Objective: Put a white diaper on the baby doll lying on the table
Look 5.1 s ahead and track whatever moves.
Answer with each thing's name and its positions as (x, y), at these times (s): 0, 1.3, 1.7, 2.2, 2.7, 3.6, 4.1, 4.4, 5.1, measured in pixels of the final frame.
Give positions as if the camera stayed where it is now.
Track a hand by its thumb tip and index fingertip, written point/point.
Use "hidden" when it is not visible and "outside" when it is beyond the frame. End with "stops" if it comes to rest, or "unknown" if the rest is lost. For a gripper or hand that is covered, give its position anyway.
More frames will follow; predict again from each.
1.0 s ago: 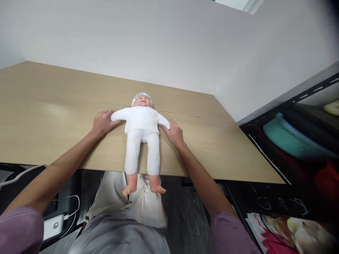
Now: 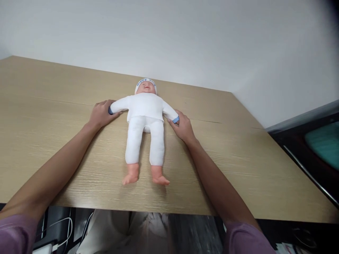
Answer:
baby doll in white outfit: (146, 116) (144, 115) (145, 118) (145, 118) (145, 118) (145, 118) (145, 118) (145, 118) (144, 105)
white diaper: (152, 231) (152, 231) (152, 231) (152, 231) outside outside (139, 192) (138, 194) (140, 210)
left hand: (123, 112)/(117, 103) (110, 112)/(107, 100) (112, 126)/(106, 108) (142, 234)/(144, 229) outside unknown
right hand: (168, 119)/(172, 110) (174, 122)/(176, 114) (183, 141)/(196, 122) (175, 232)/(174, 222) outside (128, 236)/(133, 206) (124, 219)/(125, 192) (126, 218)/(125, 192) (131, 179)/(128, 159)

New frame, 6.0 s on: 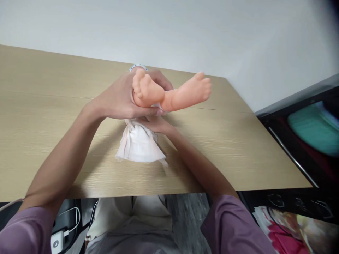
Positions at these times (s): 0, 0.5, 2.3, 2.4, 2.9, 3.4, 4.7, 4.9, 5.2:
baby doll in white outfit: (148, 95) (151, 95) (146, 100) (146, 101) (143, 109) (142, 114) stops
white diaper: (141, 151) (141, 134) (141, 141) (141, 141) (141, 141) (141, 143) (143, 120) (142, 121) (144, 125)
left hand: (162, 115)/(172, 96) (164, 117)/(169, 95) (164, 132)/(170, 114) (164, 133)/(171, 116) (119, 151)/(132, 142) (114, 148)/(132, 146) (133, 99)/(130, 107) (128, 94)/(127, 95) (158, 112)/(158, 106)

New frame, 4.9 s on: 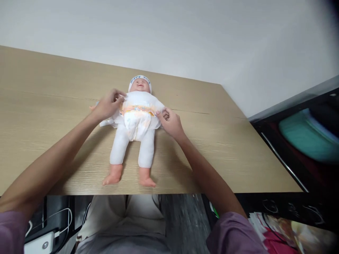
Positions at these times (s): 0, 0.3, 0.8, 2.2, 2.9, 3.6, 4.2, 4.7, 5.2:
white diaper: (138, 122) (139, 127) (137, 126) (131, 126) (134, 125) (132, 124) (136, 125) stops
left hand: (124, 97)/(124, 97) (152, 114)/(153, 109) (155, 130)/(155, 118) (111, 121)/(104, 121) (128, 101)/(127, 107) (126, 122)/(125, 123) (132, 140)/(125, 141) (132, 139)/(125, 136) (133, 140)/(129, 136)
right hand: (156, 111)/(157, 116) (159, 124)/(162, 125) (164, 119)/(168, 126) (121, 112)/(120, 105) (126, 110)/(122, 97) (134, 134)/(131, 134) (139, 141)/(141, 144) (136, 141)/(141, 136) (140, 138)/(144, 139)

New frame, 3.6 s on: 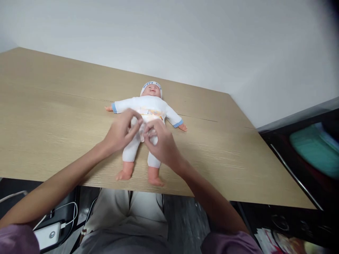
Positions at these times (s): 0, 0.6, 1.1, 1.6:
left hand: (141, 122)/(139, 123) (143, 140)/(136, 140) (143, 139)/(136, 136) (144, 139)/(139, 136)
right hand: (147, 134)/(144, 133) (149, 141)/(150, 144) (146, 141)/(152, 137) (150, 139)/(154, 140)

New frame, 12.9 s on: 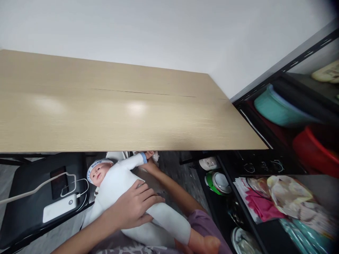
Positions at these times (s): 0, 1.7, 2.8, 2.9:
baby doll in white outfit: (132, 201) (140, 212) (136, 136) (136, 130)
white diaper: (154, 156) hidden (144, 178) (144, 178)
left hand: (154, 213)/(163, 199) (101, 209)/(92, 186) (110, 128)/(104, 123) (111, 122)/(106, 117)
right hand: (131, 158)/(131, 151) (151, 169)/(145, 161) (159, 126)/(160, 119) (157, 121)/(158, 115)

